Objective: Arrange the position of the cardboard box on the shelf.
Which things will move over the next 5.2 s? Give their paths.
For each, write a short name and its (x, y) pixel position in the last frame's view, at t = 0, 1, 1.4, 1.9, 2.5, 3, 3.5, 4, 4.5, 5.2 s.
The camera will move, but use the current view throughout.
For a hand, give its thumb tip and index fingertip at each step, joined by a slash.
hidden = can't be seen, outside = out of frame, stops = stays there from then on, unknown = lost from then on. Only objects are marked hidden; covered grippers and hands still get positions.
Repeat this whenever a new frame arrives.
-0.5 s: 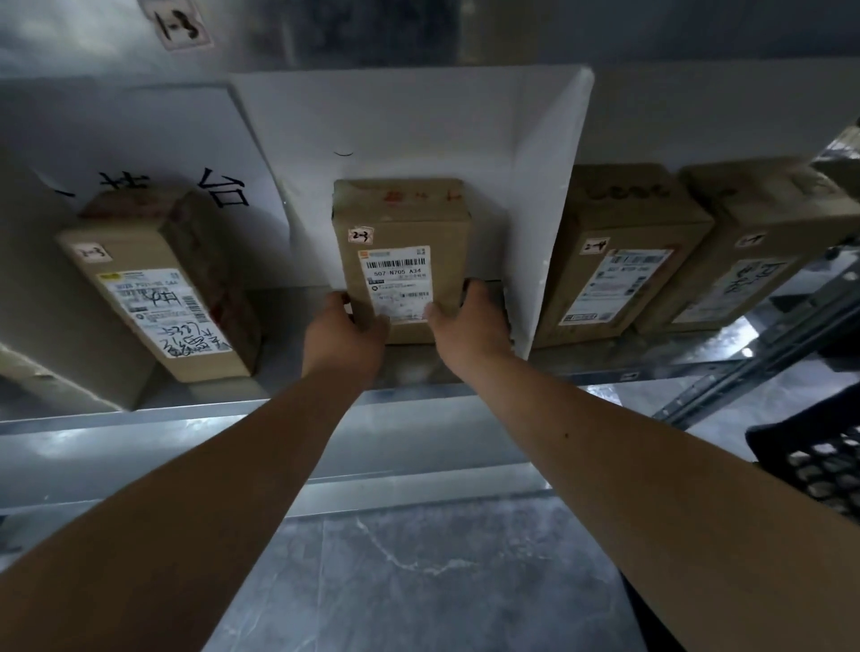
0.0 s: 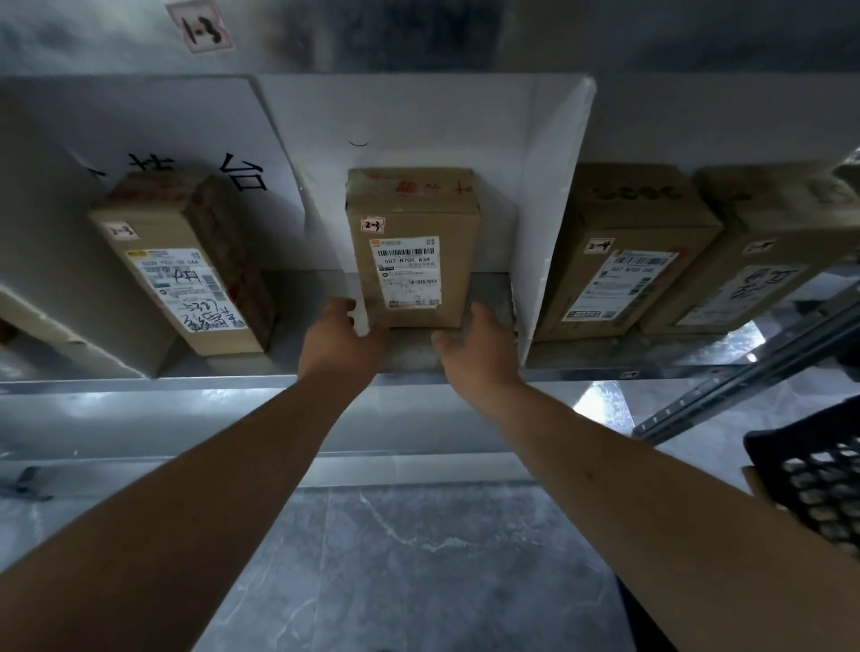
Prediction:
narrow brown box with scribbled yellow-white label: (188, 263) (175, 258) (185, 244) (178, 259) stops
tall taped brown box with small barcode label: hidden outside outside outside outside outside outside (10, 242) outside (3, 231)
left hand: (384, 316)/(353, 299) (180, 332)/(185, 315) (198, 312)/(202, 297) (183, 359)/(191, 341) (38, 457)/(19, 413) outside outside (0, 317)/outside outside (22, 327)/outside
right hand: (438, 331)/(456, 315) (227, 323)/(257, 305) (237, 306)/(257, 291) (235, 363)/(269, 331) (82, 450)/(113, 390) outside outside/(52, 329) (55, 319)/(124, 298) (32, 303)/(116, 276) (62, 332)/(61, 272)

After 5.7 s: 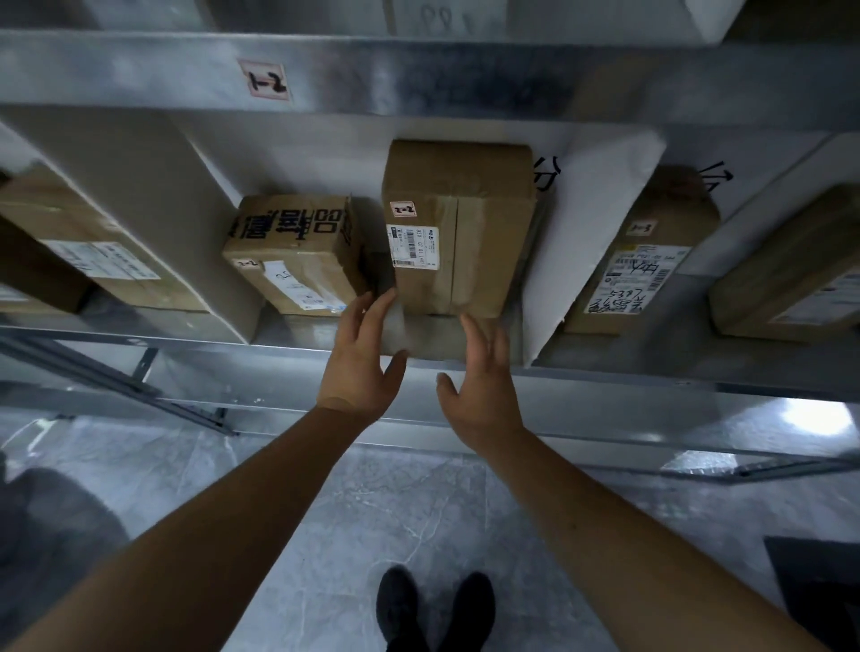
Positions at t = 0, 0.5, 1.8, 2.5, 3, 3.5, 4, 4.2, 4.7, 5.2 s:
brown box with faded red print and wide label: (94, 245) (94, 245) (94, 245) (94, 245) (94, 245) (94, 245) (105, 217) stops
left hand: (403, 352)/(388, 291) (295, 352)/(255, 282) (290, 328)/(252, 254) (146, 418)/(91, 360) (54, 362)/(12, 304) (101, 328)/(58, 261) (121, 307)/(88, 248) (120, 307)/(87, 248) (59, 357)/(20, 296) outside
right hand: (439, 375)/(464, 313) (327, 349)/(338, 269) (335, 336)/(333, 246) (191, 410)/(184, 346) (103, 369)/(115, 303) (136, 331)/(148, 259) (162, 315)/(178, 251) (165, 314)/(182, 251) (99, 359)/(105, 293) outside

